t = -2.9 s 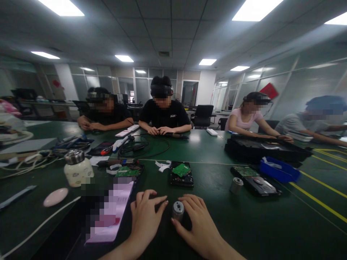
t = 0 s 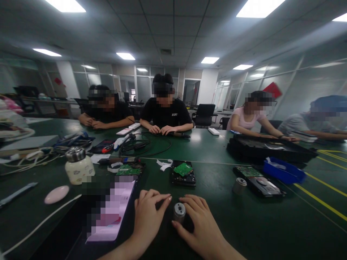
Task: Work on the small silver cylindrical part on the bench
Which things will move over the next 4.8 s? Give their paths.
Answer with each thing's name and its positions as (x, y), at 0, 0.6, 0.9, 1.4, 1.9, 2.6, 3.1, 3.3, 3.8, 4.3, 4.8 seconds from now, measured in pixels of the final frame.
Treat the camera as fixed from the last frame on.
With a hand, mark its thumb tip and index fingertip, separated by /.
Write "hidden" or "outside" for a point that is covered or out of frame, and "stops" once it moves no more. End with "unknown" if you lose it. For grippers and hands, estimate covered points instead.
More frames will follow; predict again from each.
left hand: (169, 198)/(171, 196) (180, 205)/(184, 203) (180, 205)/(185, 203) (175, 203)/(180, 198) (167, 195)/(169, 192) (178, 206)/(182, 200) (182, 213)/(188, 209) (178, 209)/(184, 204) stops

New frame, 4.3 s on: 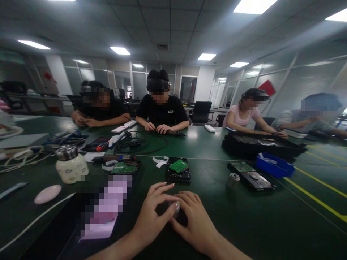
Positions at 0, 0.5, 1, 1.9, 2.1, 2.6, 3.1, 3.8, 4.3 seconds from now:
left hand: (174, 203)/(179, 199) (173, 203)/(181, 199) (166, 193)/(167, 191) (175, 203)/(178, 200) (175, 203)/(178, 201) (175, 201)/(177, 203) (169, 199)/(173, 203) (163, 194)/(165, 195) (169, 195)/(173, 192)

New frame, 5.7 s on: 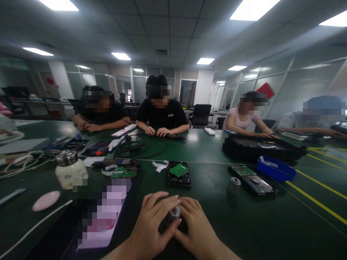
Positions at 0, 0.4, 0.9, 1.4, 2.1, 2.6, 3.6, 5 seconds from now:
left hand: (174, 218)/(180, 203) (168, 215)/(175, 208) (172, 206)/(172, 203) (162, 195)/(163, 194) (171, 206)/(175, 202) (175, 208)/(180, 204) (164, 194)/(165, 194) (172, 214)/(183, 194)

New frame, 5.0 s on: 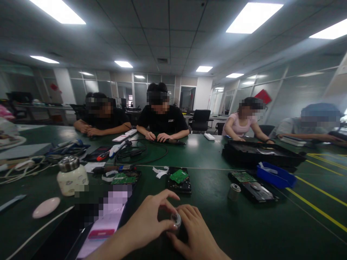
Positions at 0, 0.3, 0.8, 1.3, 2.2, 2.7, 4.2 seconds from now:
left hand: (172, 222)/(182, 202) (170, 219)/(179, 193) (172, 214)/(184, 207) (156, 202)/(161, 192) (174, 213)/(181, 209) (174, 216)/(184, 215) (177, 219)/(177, 215)

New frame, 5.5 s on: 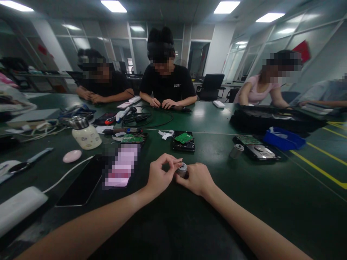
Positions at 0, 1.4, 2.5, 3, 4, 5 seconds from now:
left hand: (179, 163)/(172, 168) (172, 158)/(168, 158) (182, 166)/(179, 163) (185, 172)/(186, 158) (183, 167)/(184, 163) (181, 165)/(181, 164)

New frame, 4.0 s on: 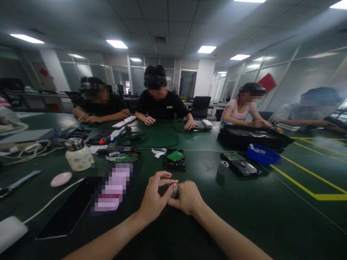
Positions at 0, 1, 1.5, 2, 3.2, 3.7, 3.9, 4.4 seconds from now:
left hand: (173, 184)/(174, 181) (171, 183)/(171, 182) (169, 186)/(173, 180) (172, 186)/(173, 179) (174, 189)/(175, 178) (174, 189)/(170, 174) (174, 188)/(168, 175) (171, 183)/(172, 183)

